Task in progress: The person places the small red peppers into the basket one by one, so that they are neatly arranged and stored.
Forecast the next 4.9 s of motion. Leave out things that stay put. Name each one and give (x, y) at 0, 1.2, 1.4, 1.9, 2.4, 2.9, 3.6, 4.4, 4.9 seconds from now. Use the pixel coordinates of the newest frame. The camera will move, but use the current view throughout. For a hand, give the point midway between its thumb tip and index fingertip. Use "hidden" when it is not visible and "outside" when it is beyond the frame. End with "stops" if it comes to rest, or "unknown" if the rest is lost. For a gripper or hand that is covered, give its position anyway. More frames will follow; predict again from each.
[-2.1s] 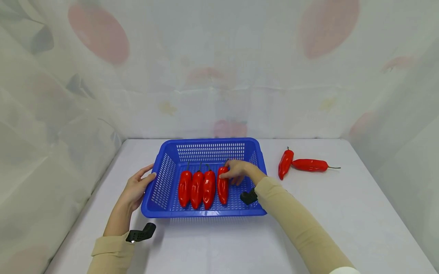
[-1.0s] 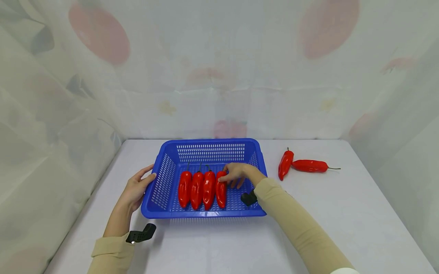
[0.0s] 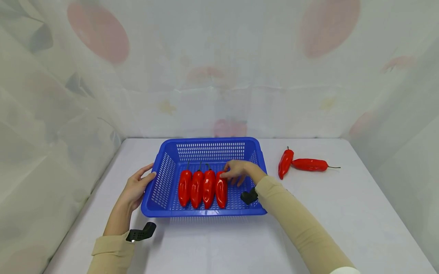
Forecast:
right hand: (218, 176) (220, 156) (223, 152) (234, 142) (252, 133) (268, 138) (285, 150) (284, 158) (281, 160)

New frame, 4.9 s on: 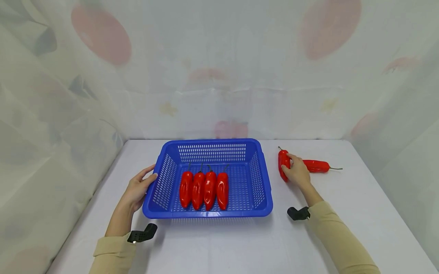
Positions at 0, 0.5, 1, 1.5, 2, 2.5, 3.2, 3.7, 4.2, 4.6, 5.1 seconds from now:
small red pepper: (284, 164) (283, 164) (282, 164) (281, 162) (281, 163) (280, 162) (281, 160) (282, 157) (282, 152) (279, 149) (274, 147)
right hand: (282, 161) (282, 163) (280, 162) (278, 160) (278, 161) (277, 160) (279, 157) (279, 151) (279, 147) (276, 144) (270, 141)

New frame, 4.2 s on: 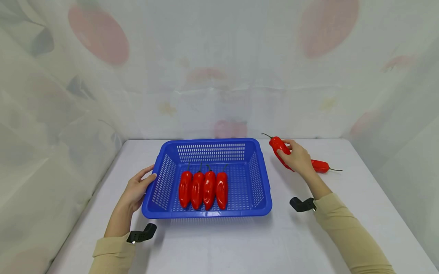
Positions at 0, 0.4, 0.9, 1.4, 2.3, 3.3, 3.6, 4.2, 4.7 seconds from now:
small red pepper: (281, 151) (278, 149) (273, 146) (265, 146) (250, 151) (241, 167) (240, 169) (237, 175) (235, 180)
right hand: (278, 146) (275, 143) (270, 140) (260, 139) (244, 140) (235, 155) (232, 157) (229, 163) (229, 168)

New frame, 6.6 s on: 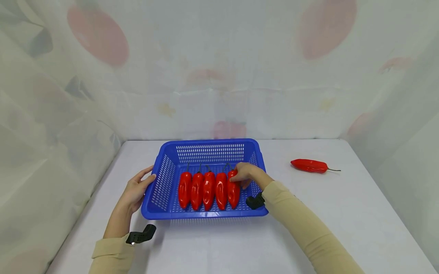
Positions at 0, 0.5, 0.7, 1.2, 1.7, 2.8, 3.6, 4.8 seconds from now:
right hand: (227, 178) (227, 175) (228, 173) (226, 164) (227, 156) (261, 136) (292, 144) (322, 165)

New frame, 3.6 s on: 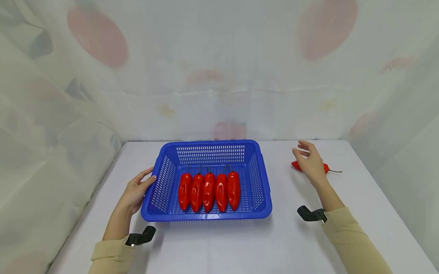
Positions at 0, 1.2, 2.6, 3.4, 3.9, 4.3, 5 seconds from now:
right hand: (293, 145) (323, 166) (318, 164) (310, 159) (308, 158) (311, 161) (307, 164)

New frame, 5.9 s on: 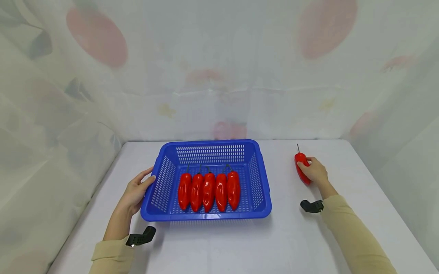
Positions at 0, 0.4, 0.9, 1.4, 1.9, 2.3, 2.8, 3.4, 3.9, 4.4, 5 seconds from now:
small red pepper: (303, 169) (303, 167) (300, 166) (294, 161) (287, 157) (281, 156) (270, 155) (254, 159) (247, 165) (243, 172) (243, 179)
right hand: (301, 162) (300, 161) (298, 158) (291, 151) (285, 146) (278, 145) (267, 143) (250, 148) (241, 154) (236, 161) (236, 167)

